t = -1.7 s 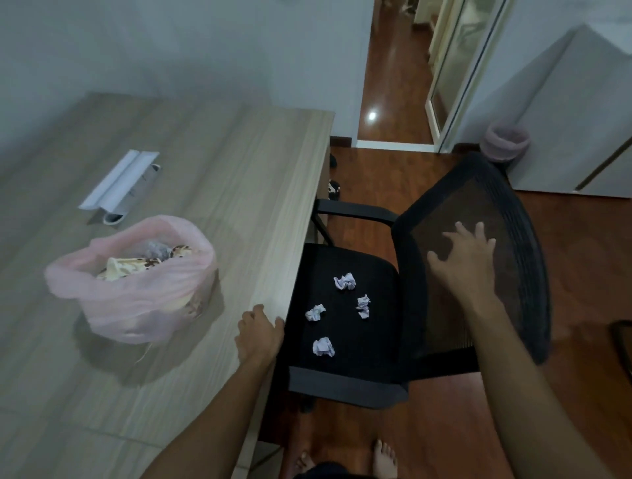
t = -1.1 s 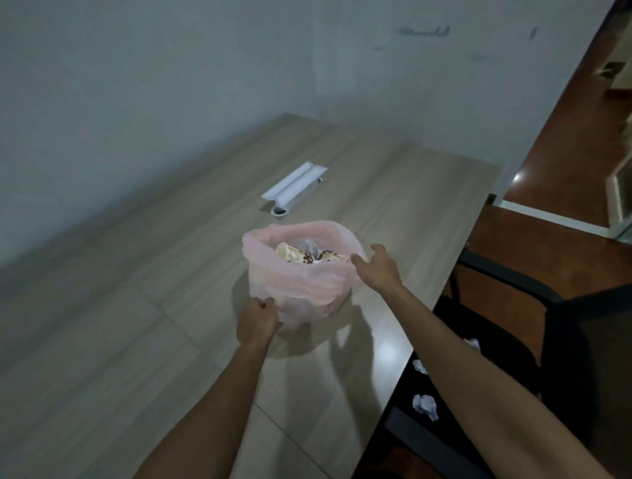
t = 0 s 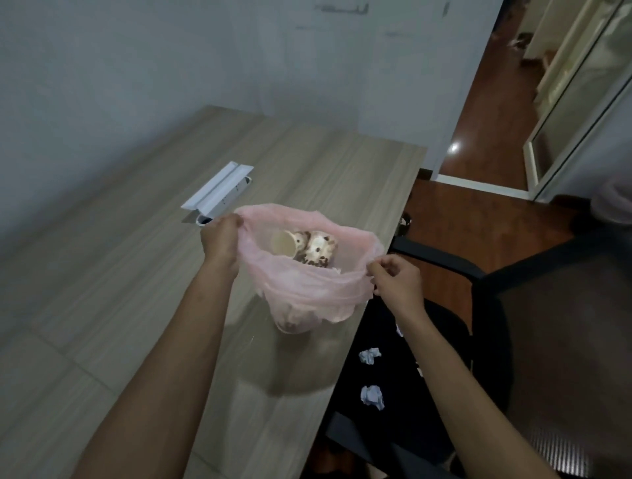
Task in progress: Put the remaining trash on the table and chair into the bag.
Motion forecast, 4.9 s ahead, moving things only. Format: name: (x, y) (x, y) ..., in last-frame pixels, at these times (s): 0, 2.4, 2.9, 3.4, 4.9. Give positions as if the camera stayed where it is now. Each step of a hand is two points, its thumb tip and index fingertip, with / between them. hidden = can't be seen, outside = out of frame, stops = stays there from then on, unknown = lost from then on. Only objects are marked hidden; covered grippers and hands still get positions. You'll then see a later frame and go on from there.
pink plastic garbage bag: (306, 269) (333, 281) stops
crumpled paper ball: (369, 356) hidden hidden (412, 276) hidden
left hand: (242, 224)/(242, 220) (279, 258)/(280, 255) (279, 262)/(280, 259) (272, 262)/(272, 257) (285, 260)/(285, 257)
right hand: (370, 267)/(366, 270) (423, 286)/(415, 290) unknown

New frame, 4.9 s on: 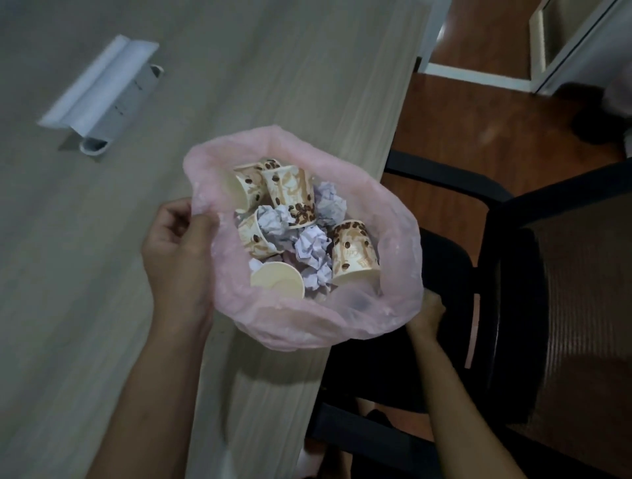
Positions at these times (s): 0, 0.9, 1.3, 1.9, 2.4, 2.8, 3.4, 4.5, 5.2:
black office chair: (499, 321) (499, 321) (499, 321) (499, 321) (499, 321) (499, 321) (499, 321) (471, 297) (432, 272)
pink plastic garbage bag: (304, 242) (309, 243) (318, 247) (309, 240) (293, 238) (292, 238) (284, 247) stops
left hand: (211, 214)/(207, 210) (215, 214)/(209, 207) (231, 208)/(231, 205) (202, 216)/(196, 212) (171, 212)/(161, 206) (186, 194)/(131, 186) outside/(565, 152) outside outside/(572, 325)
right hand: (405, 297)/(398, 299) (411, 205)/(407, 203) unknown

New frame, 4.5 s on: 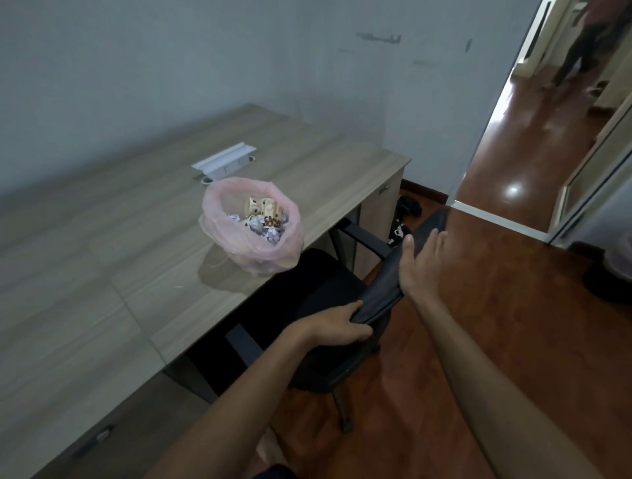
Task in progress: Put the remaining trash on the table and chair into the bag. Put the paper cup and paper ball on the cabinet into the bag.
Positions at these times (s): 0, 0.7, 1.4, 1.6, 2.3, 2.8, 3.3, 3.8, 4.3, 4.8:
black office chair: (351, 301) (336, 283) (335, 290) (335, 290) (335, 290) (335, 290) hidden hidden hidden hidden
pink plastic garbage bag: (253, 225) (253, 225) (253, 225) (254, 223) (289, 194) (471, 100) outside outside outside outside
left hand: (369, 333)/(360, 300) (329, 307)/(325, 260) (247, 214)/(241, 211) (209, 183)/(201, 182) (246, 141)/(246, 146) (421, 30)/(415, 35) outside outside outside outside
right hand: (408, 237)/(437, 232) (361, 211)/(385, 206) (288, 210)/(304, 210) (280, 213)/(297, 212) (340, 158)/(339, 165) (604, 64)/(596, 71) outside outside outside outside

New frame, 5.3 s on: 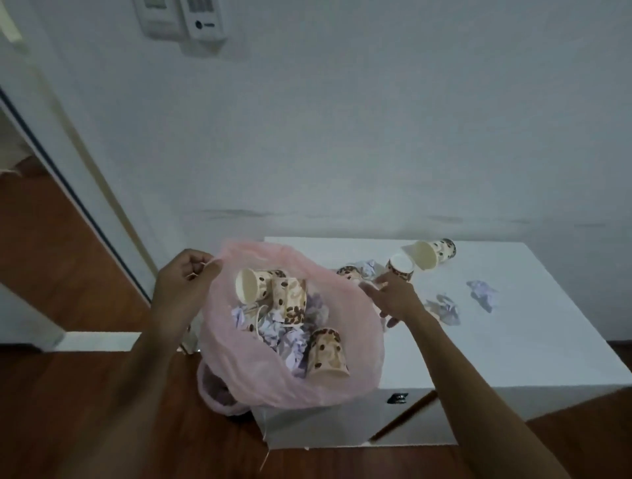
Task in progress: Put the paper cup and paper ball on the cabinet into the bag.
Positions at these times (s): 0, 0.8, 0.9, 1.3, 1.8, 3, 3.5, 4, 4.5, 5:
pink plastic garbage bag: (291, 326) (323, 309) (319, 306) (313, 298) (312, 296) (311, 290) (308, 251) (328, 235) (328, 245) (332, 242)
coffee-bean print paper cup: (352, 276) (341, 246) (327, 270) (363, 230) stops
coffee-bean print paper cup: (398, 269) (398, 269) (398, 269) (395, 273) (335, 202) (296, 228) stops
crumpled paper ball: (369, 269) (369, 269) (369, 269) (369, 269) hidden (327, 227) hidden hidden hidden hidden
crumpled paper ball: (376, 325) (376, 325) (376, 325) (376, 325) (376, 325) (376, 325) (376, 325) (376, 325) (376, 325) (352, 334)
left hand: (221, 261)/(217, 265) (278, 212)/(275, 212) (283, 210)/(280, 210) (280, 209)/(278, 210) (266, 208)/(265, 205) (272, 204)/(273, 203) (233, 183)/(234, 180) (253, 189)/(252, 189) (267, 199)/(266, 199) (273, 201)/(274, 201)
right hand: (361, 283)/(375, 282) (334, 255)/(342, 245) (321, 254)/(329, 260) (385, 267)/(403, 250) (326, 215)/(350, 182) (317, 235)/(318, 207) (374, 225)/(373, 231) (379, 201)/(377, 201) (384, 283)/(371, 309) (348, 341)/(344, 326)

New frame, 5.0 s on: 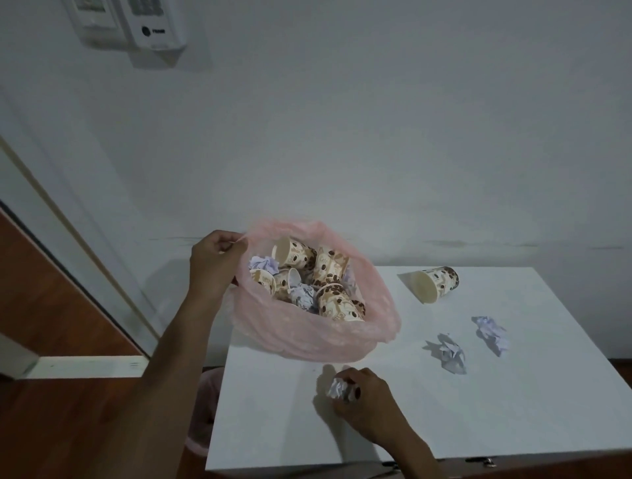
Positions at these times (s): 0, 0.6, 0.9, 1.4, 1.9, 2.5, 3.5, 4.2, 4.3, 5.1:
pink plastic garbage bag: (313, 292) (320, 295) (334, 296) (322, 294) (335, 290) (357, 288) (344, 288) (382, 289) (380, 289) (370, 288)
coffee-bean print paper cup: (436, 283) (436, 283) (436, 283) (436, 283) (436, 283) (431, 277) (367, 263) (367, 263) (367, 263) (351, 259)
crumpled paper ball: (341, 389) (300, 294) (313, 298) hidden hidden hidden hidden hidden hidden hidden
crumpled paper ball: (450, 353) (450, 353) (435, 310) (415, 258) (296, 276) hidden hidden hidden hidden hidden
crumpled paper ball: (492, 334) (492, 334) (492, 334) (492, 334) (492, 334) (492, 334) (492, 334) (479, 322) (483, 299) (327, 277)
left hand: (245, 239)/(244, 239) (275, 245)/(272, 246) (299, 251)/(297, 249) (251, 249)/(248, 248) (272, 245)/(269, 245) (305, 254)/(302, 251) (305, 248)/(303, 245) (343, 255)/(343, 251) (333, 251)/(332, 249) (305, 257)/(305, 258)
right hand: (334, 404)/(331, 383) (313, 291)/(321, 257) (431, 347)/(445, 326) (393, 258)/(421, 242) (392, 247)/(392, 238) (430, 296)/(431, 270) (394, 243)/(396, 245) (474, 321)/(469, 323) (481, 295)/(476, 299) (362, 232)/(369, 260)

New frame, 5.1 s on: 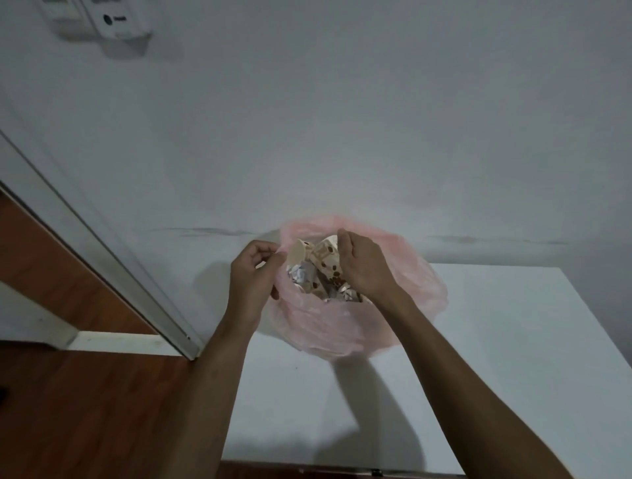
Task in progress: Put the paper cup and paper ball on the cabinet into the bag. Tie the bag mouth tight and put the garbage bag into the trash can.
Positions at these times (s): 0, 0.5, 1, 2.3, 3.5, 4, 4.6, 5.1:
pink plastic garbage bag: (348, 288) (352, 289) (349, 296) (353, 256) (353, 280) (362, 305) (353, 321) (360, 304)
left hand: (281, 254)/(279, 255) (277, 236)/(269, 246) (284, 265)/(286, 271) (211, 171)/(196, 170) (264, 197)/(299, 191) (338, 223)/(328, 232) (353, 309)/(338, 288) (315, 224)/(327, 246)
right hand: (341, 228)/(346, 259) (329, 238)/(331, 233) (408, 274)/(415, 285) (510, 190)/(518, 187) (442, 205)/(430, 198) (426, 222)/(401, 222) (375, 291)/(376, 269) (402, 252)/(414, 245)

